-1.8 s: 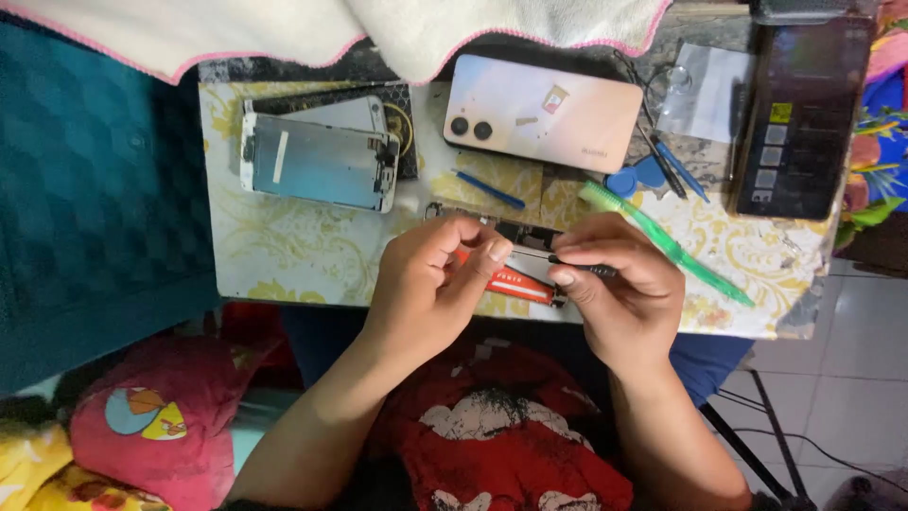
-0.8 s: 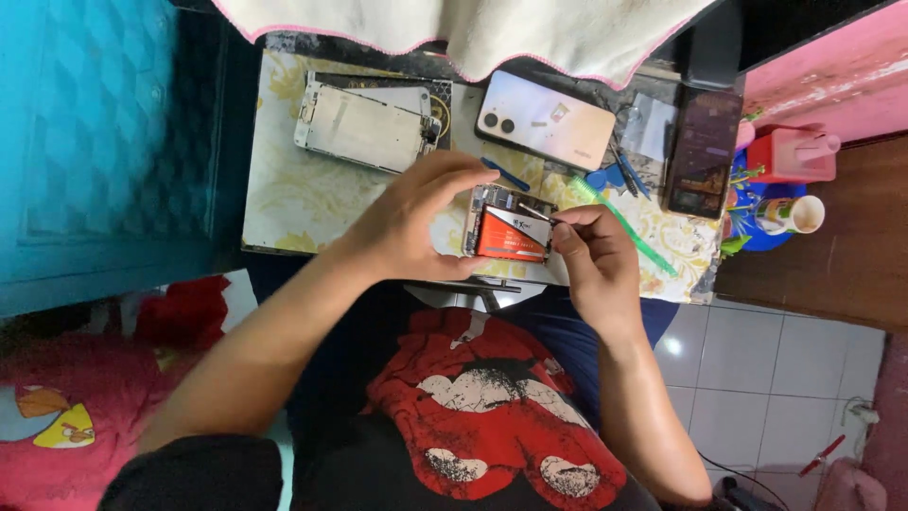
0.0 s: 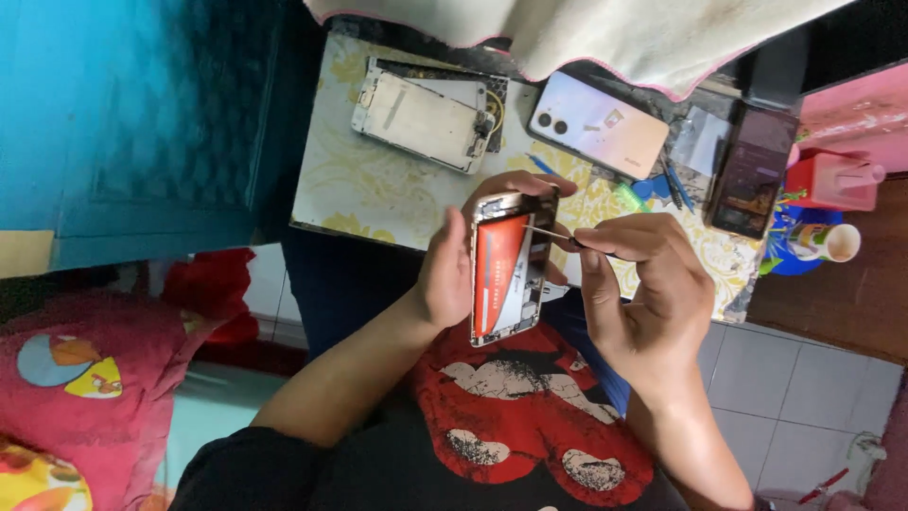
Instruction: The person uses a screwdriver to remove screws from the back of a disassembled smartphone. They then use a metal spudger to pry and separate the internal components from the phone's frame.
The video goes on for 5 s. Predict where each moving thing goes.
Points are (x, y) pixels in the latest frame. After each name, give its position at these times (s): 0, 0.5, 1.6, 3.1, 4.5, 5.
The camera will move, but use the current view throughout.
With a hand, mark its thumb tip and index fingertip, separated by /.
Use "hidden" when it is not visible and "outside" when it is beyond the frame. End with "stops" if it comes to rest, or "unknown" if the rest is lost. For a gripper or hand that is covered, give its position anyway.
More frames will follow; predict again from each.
opened smartphone with red battery: (511, 265) (516, 285) (503, 264) (497, 289) (503, 288) (502, 297)
small black-handled screwdriver: (573, 241) (551, 254) (546, 247) (538, 256) (541, 269) (546, 274)
left hand: (451, 198)/(539, 180) (531, 255)/(560, 215) (508, 237)/(538, 200) (502, 252)/(523, 236) (516, 258)/(553, 210) (508, 264)/(557, 217)
right hand: (591, 247)/(586, 237) (563, 270)/(570, 253) (536, 255)/(546, 239) (548, 266)/(551, 257) (558, 283)/(562, 277) (567, 282)/(568, 285)

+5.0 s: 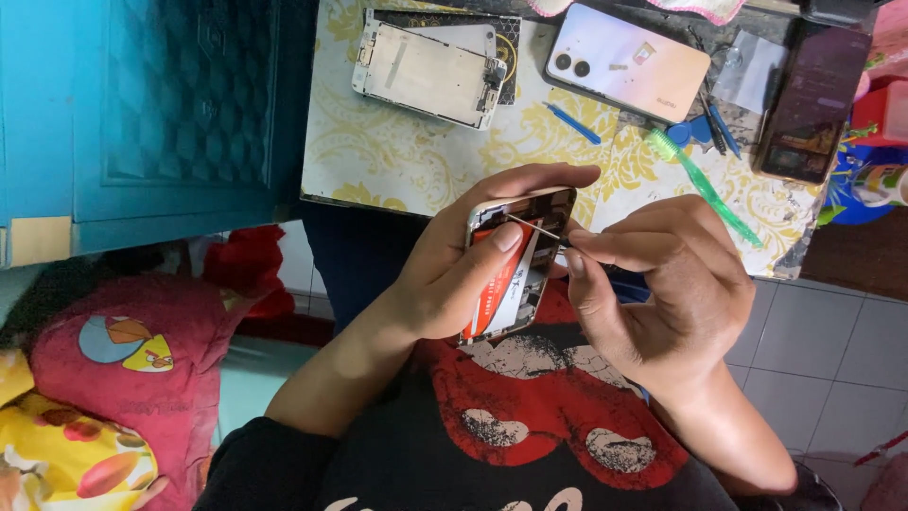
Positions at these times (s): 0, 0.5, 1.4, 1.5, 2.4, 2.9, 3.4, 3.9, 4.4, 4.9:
opened smartphone with red battery: (514, 265) (510, 276) (514, 249) (514, 251) (507, 264) (509, 242) (507, 229) (526, 287) (514, 291) (508, 266)
small black-handled screwdriver: (559, 238) (557, 241) (558, 224) (559, 224) (553, 234) (551, 237) (541, 230) (591, 213) (600, 221) (562, 220)
left hand: (513, 229)/(569, 173) (513, 236)/(558, 175) (534, 218)/(564, 146) (534, 220)/(563, 145) (534, 229)/(558, 163) (529, 225)/(554, 160) (518, 223)/(536, 154) (543, 242)/(566, 178) (530, 226)/(553, 212) (534, 220)/(534, 202)
right hand: (582, 245)/(584, 249) (580, 252)/(583, 247) (574, 235)/(576, 228) (579, 233)/(579, 225) (573, 251)/(576, 239) (563, 249)/(565, 241) (535, 234)/(569, 260) (596, 201)/(589, 197) (563, 225)/(696, 112) (574, 235)/(588, 217)

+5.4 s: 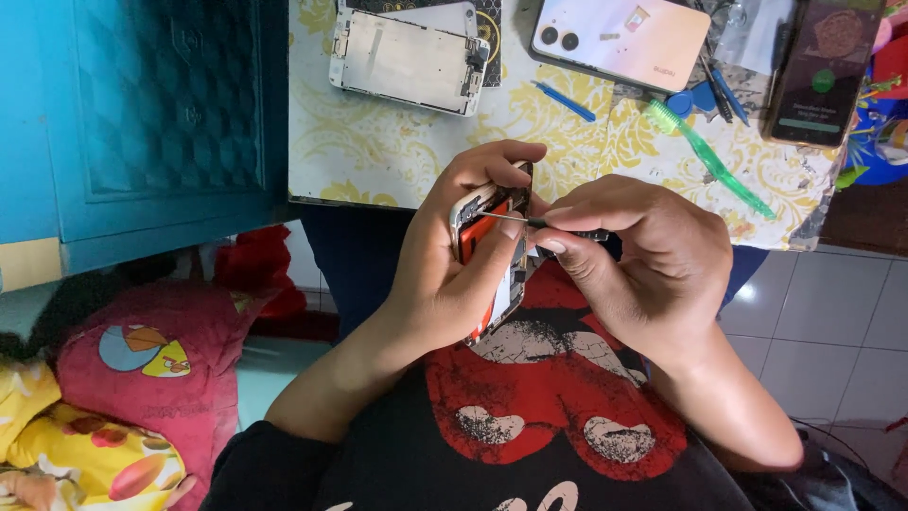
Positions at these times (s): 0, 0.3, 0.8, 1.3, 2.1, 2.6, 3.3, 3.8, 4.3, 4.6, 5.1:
opened smartphone with red battery: (492, 263) (492, 262) (485, 232) (488, 224) (477, 234) (476, 243) (449, 230) (456, 233) (461, 236) (477, 244) (490, 257)
small black-handled screwdriver: (539, 223) (539, 221) (509, 191) hidden hidden hidden (441, 152) (446, 155) (456, 158) (486, 176) (529, 217)
left hand: (513, 217)/(526, 191) (511, 214)/(524, 189) (502, 182)/(509, 159) (508, 163)/(522, 131) (482, 186)/(485, 168) (464, 166)/(483, 163) (416, 146)/(437, 146) (423, 149)/(442, 159) (431, 151)/(447, 161) (455, 171)/(478, 153) (492, 205)/(510, 199)
right hand: (554, 240)/(558, 220) (552, 238)/(560, 219) (521, 213)/(512, 195) (505, 161)/(501, 142) (496, 174)/(486, 128) (481, 176)/(456, 112) (883, 110)/outside (861, 92)/(870, 38) (867, 95)/(879, 46) (786, 107)/(747, 102) (542, 213)/(573, 253)

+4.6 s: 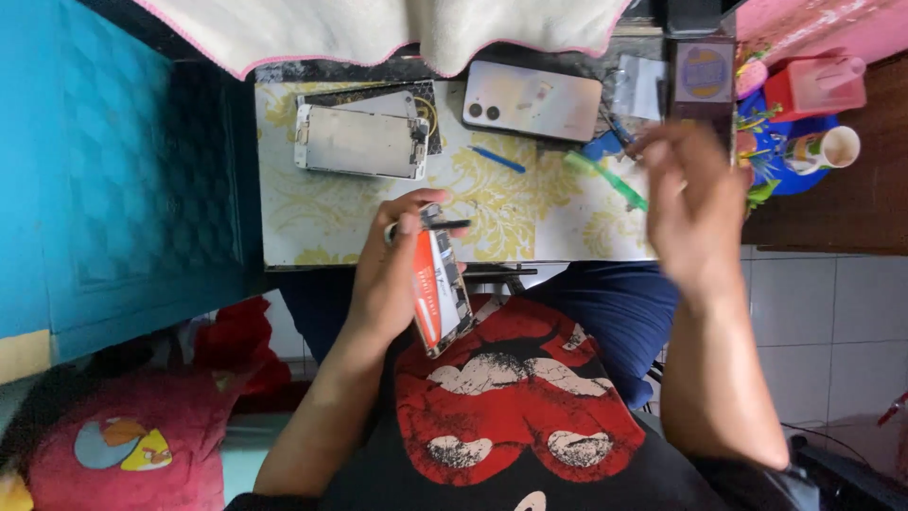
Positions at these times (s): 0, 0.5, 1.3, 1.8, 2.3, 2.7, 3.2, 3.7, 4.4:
opened smartphone with red battery: (437, 284) (448, 293) (429, 299) (420, 286) (420, 266) stops
small black-handled screwdriver: (437, 226) (477, 255) (492, 252) (548, 246) (539, 237) (507, 230) (506, 230) (456, 246) (440, 242)
left hand: (409, 224)/(429, 208) (442, 248)/(459, 242) (328, 250)/(432, 194) (351, 236)/(438, 201) (367, 235)/(430, 180) (364, 235)/(437, 184) (363, 237)/(437, 187) (374, 243)/(439, 188) (375, 239)/(436, 186)
right hand: (661, 145)/(636, 144) (486, 250)/(518, 281) (491, 263)/(496, 248) (557, 249)/(556, 242) (545, 238)/(550, 238) (521, 234)/(515, 226) (510, 232)/(512, 227) (459, 252)/(461, 243) (446, 250)/(452, 238)

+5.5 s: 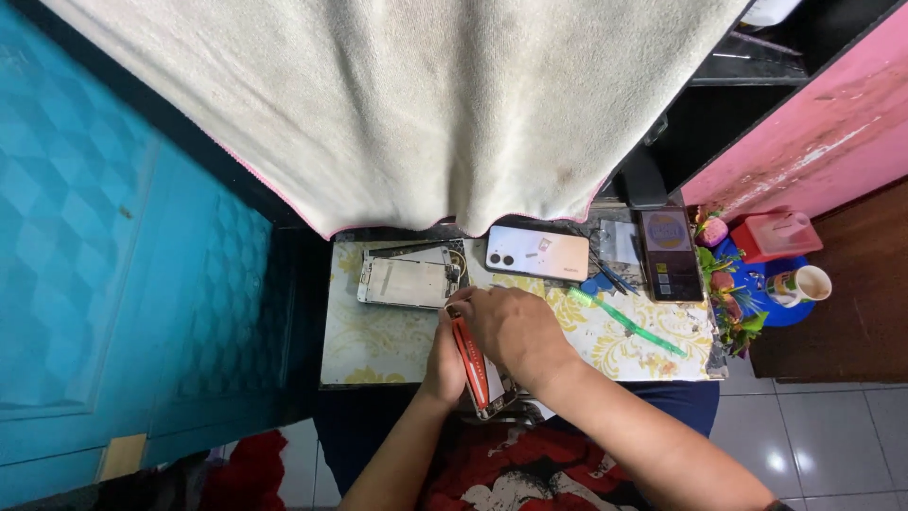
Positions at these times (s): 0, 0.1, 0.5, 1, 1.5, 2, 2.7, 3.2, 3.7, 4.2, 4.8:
opened smartphone with red battery: (478, 365) (478, 363) (476, 361) (477, 360) (475, 360) (475, 361) (458, 352) (453, 353) (463, 358) (470, 356) (449, 353)
left hand: (441, 310)/(478, 295) (447, 303)/(480, 287) (445, 292)/(479, 277) (431, 304)/(474, 289) (429, 305)/(475, 288) (432, 305)/(477, 291) (420, 315)/(452, 271) (414, 324)/(446, 272) (423, 320)/(452, 275) (425, 316)/(457, 276) (400, 313)/(430, 282)
right hand: (458, 304)/(482, 312) (460, 312)/(469, 305) (454, 303)/(473, 302) (462, 295)/(474, 300) (462, 307)/(471, 302) (463, 305)/(472, 298) (464, 314)/(478, 319) (461, 317)/(472, 328) (468, 314)/(477, 320) (479, 312)/(487, 316) (550, 264)/(547, 262)

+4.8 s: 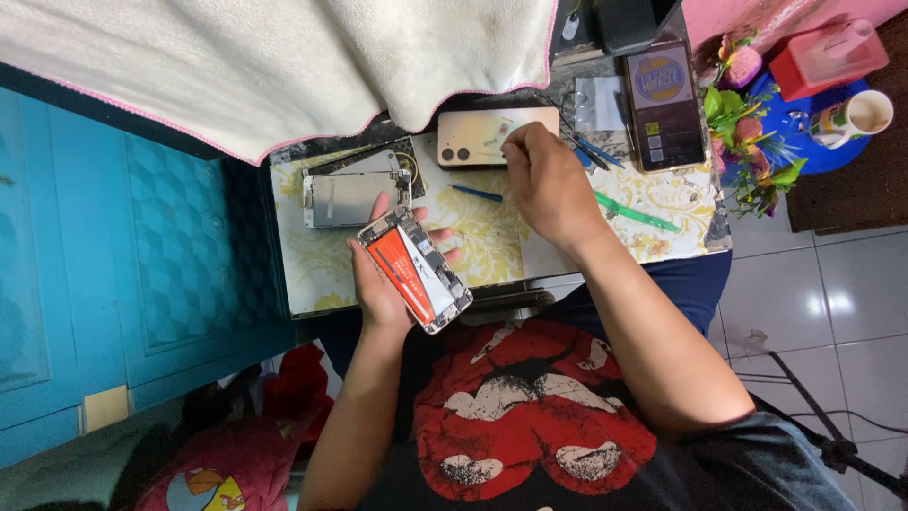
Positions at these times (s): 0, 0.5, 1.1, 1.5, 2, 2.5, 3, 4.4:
small black-handled screwdriver: hidden (506, 160) (514, 192) (522, 178) stops
left hand: (346, 239)/(382, 196) (350, 232)/(387, 191) (350, 234)/(388, 191) (354, 243)/(394, 192) (355, 241)/(397, 191) stops
right hand: (510, 151)/(509, 149) (516, 172)/(516, 166) (522, 203)/(520, 193) (584, 67)/(564, 39) (568, 64)/(564, 58) (577, 45)/(584, 52) (578, 45)/(587, 48) (652, 143)/(655, 148)

